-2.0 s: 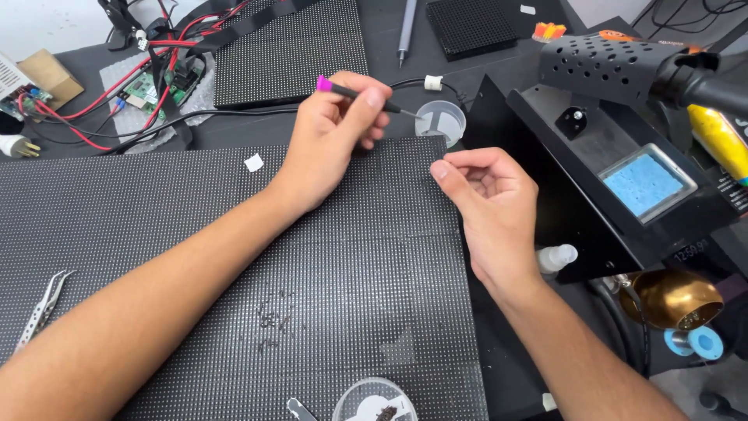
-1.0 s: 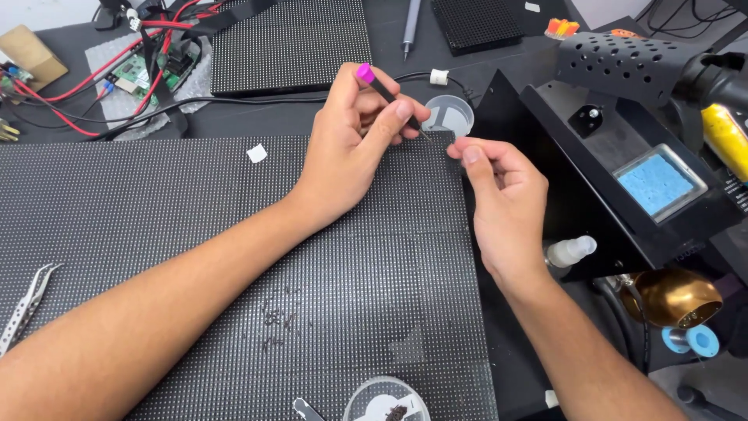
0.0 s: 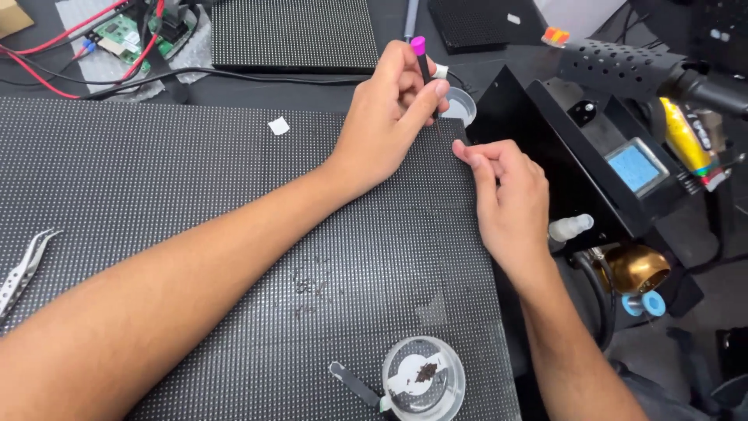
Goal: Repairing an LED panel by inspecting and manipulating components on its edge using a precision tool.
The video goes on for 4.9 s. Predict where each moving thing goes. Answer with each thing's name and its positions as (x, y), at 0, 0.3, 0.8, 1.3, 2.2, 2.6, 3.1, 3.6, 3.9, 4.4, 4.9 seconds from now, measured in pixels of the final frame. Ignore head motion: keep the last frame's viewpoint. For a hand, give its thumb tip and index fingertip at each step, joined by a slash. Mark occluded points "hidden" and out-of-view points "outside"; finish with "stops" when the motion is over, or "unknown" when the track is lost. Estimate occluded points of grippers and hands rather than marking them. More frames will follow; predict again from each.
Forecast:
black precision screwdriver with magenta cap: (427, 80) (424, 79) (424, 76) (427, 78) (440, 81) (446, 88) (447, 90) stops
left hand: (443, 83)/(424, 83) (442, 82)/(426, 82) (440, 80)/(427, 84) (441, 78)/(435, 74) (451, 80)/(427, 73) (457, 86)/(434, 79) (461, 90)/(440, 84) stops
right hand: (475, 153)/(470, 157) (472, 161)/(464, 162) (493, 172)/(481, 172) (474, 118)/(468, 107) (485, 117)/(478, 112) (492, 119)/(475, 115) stops

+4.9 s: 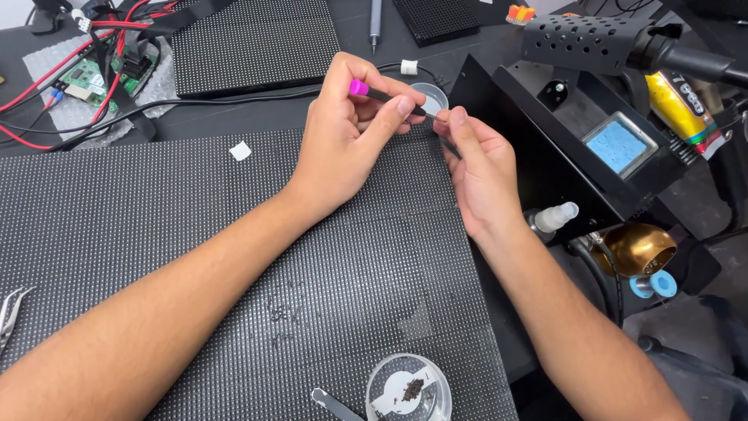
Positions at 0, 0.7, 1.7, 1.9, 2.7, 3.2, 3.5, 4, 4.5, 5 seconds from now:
black precision screwdriver with magenta cap: (395, 102) (407, 105) (416, 112) (416, 112) (422, 116) (425, 119) (427, 120) (428, 121) (424, 119) (431, 120)
left hand: (409, 99)/(387, 95) (420, 113)/(413, 70) (428, 120)/(421, 84) (428, 120)/(421, 84) (433, 127)/(426, 90) (435, 127)/(433, 93) (436, 130)/(434, 96) (437, 132)/(440, 85) (432, 131)/(433, 72) (440, 126)/(425, 126)
right hand: (458, 114)/(438, 114) (452, 125)/(439, 110) (434, 140)/(428, 116) (435, 141)/(424, 119) (440, 142)/(421, 128) (455, 133)/(419, 135) (454, 137)/(421, 136) (449, 141)/(422, 145) (431, 169)/(420, 156) (421, 166)/(421, 158)

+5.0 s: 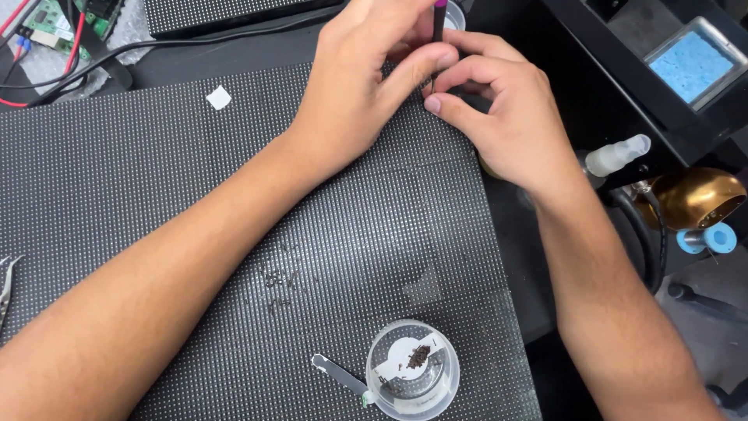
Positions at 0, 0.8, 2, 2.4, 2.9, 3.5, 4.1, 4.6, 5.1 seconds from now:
black precision screwdriver with magenta cap: (437, 35) (423, 37) (421, 30) (420, 31) (418, 31) (431, 5) (433, 15) (438, 23) (441, 27)
left hand: (450, 43)/(429, 45) (435, 37)/(423, 22) (426, 31)/(427, 20) (425, 32)/(426, 19) (424, 30)/(429, 22) (444, 16)/(428, 18) (447, 19)/(434, 14) (450, 27)/(443, 16) (453, 31)/(451, 33)
right hand: (428, 101)/(430, 91) (460, 51)/(428, 87) (421, 98)/(426, 91) (422, 97)/(426, 91) (428, 91)/(423, 79) (457, 58)/(438, 47) (450, 67)/(435, 48) (450, 69)/(434, 61) (451, 76)/(436, 86)

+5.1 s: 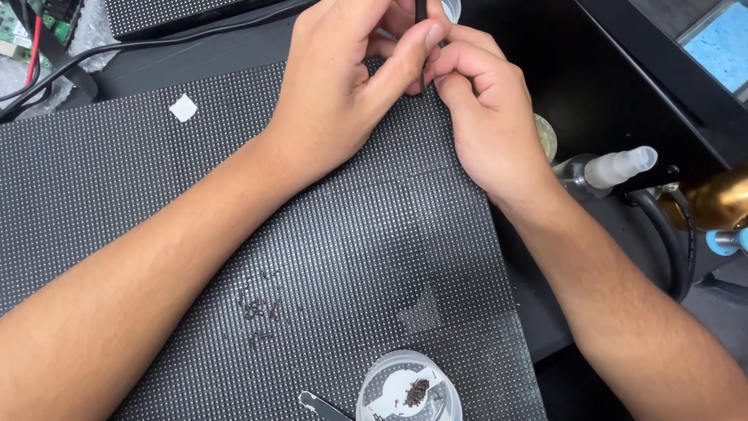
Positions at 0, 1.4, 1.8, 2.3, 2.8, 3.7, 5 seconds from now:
black precision screwdriver with magenta cap: (421, 19) (428, 26) (420, 23) (399, 12) (393, 11) (392, 16) (423, 19)
left hand: (434, 23)/(433, 25) (436, 35)/(442, 28) (430, 25)/(436, 22) outside/(395, 0) outside outside (435, 31)/(436, 16)
right hand: (441, 71)/(424, 84) (437, 70)/(429, 91) (437, 70)/(423, 92) (414, 87)/(411, 83) (413, 77)/(410, 77) (412, 79)/(405, 76) (452, 50)/(425, 81)

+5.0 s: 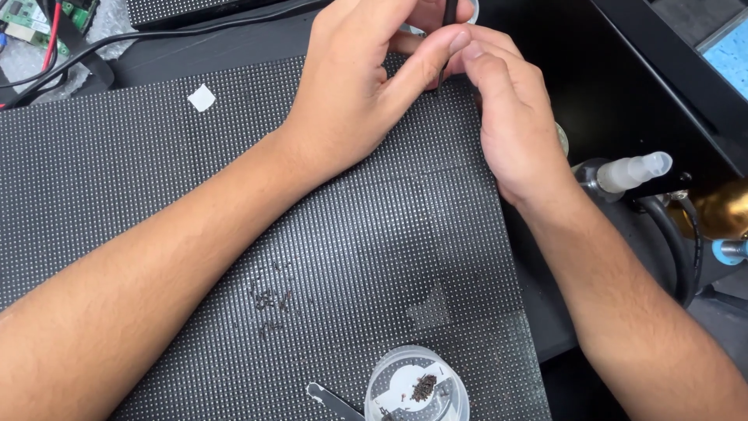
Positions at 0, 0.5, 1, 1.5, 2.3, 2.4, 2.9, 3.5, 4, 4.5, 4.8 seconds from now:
black precision screwdriver with magenta cap: (450, 16) (453, 24) (454, 26) (451, 25) (453, 27) (455, 28) (456, 33) (456, 33) (456, 33) (461, 33) (464, 30)
left hand: (462, 28)/(462, 14) (470, 39)/(467, 17) (458, 37)/(466, 31) (462, 36)/(465, 25) (464, 39)/(452, 40) (464, 44)/(466, 36) (479, 50)/(464, 43) (476, 50)/(445, 56) (476, 49)/(443, 58) (466, 48)/(460, 50) (465, 45)/(458, 46)
right hand: (472, 50)/(443, 80) (470, 47)/(427, 49) (468, 49)/(435, 73) (466, 46)/(431, 72) (467, 48)/(432, 81) (468, 47)/(427, 58) (465, 49)/(425, 58) (466, 50)/(423, 56) (468, 56)/(436, 82) (469, 56)/(432, 71) (467, 55)/(431, 61)

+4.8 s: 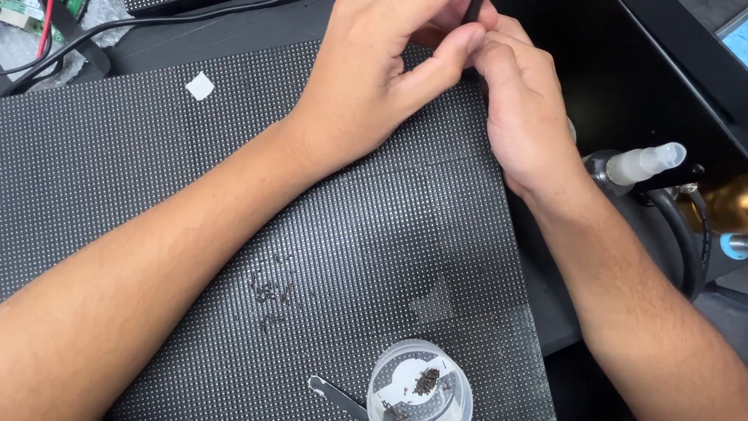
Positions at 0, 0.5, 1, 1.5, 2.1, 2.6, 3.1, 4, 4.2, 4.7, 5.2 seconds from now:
black precision screwdriver with magenta cap: (472, 13) (470, 10) (473, 11) (470, 12) (474, 13) (469, 12) (459, 9) outside outside outside outside
left hand: (474, 28)/(466, 30) (480, 20)/(470, 28) (485, 24)/(479, 20) (477, 17)/(467, 53) (480, 33)/(471, 29) (471, 22)/(473, 35) (464, 3)/outside outside outside outside outside
right hand: (474, 41)/(436, 48) (476, 28)/(440, 80) (479, 28)/(440, 69) (475, 30)/(442, 66) (474, 33)/(440, 46) (476, 38)/(443, 64) (474, 44)/(446, 74) (443, 85)/(437, 81) (442, 84)/(437, 80) (481, 68)/(442, 61) (480, 64)/(445, 61)

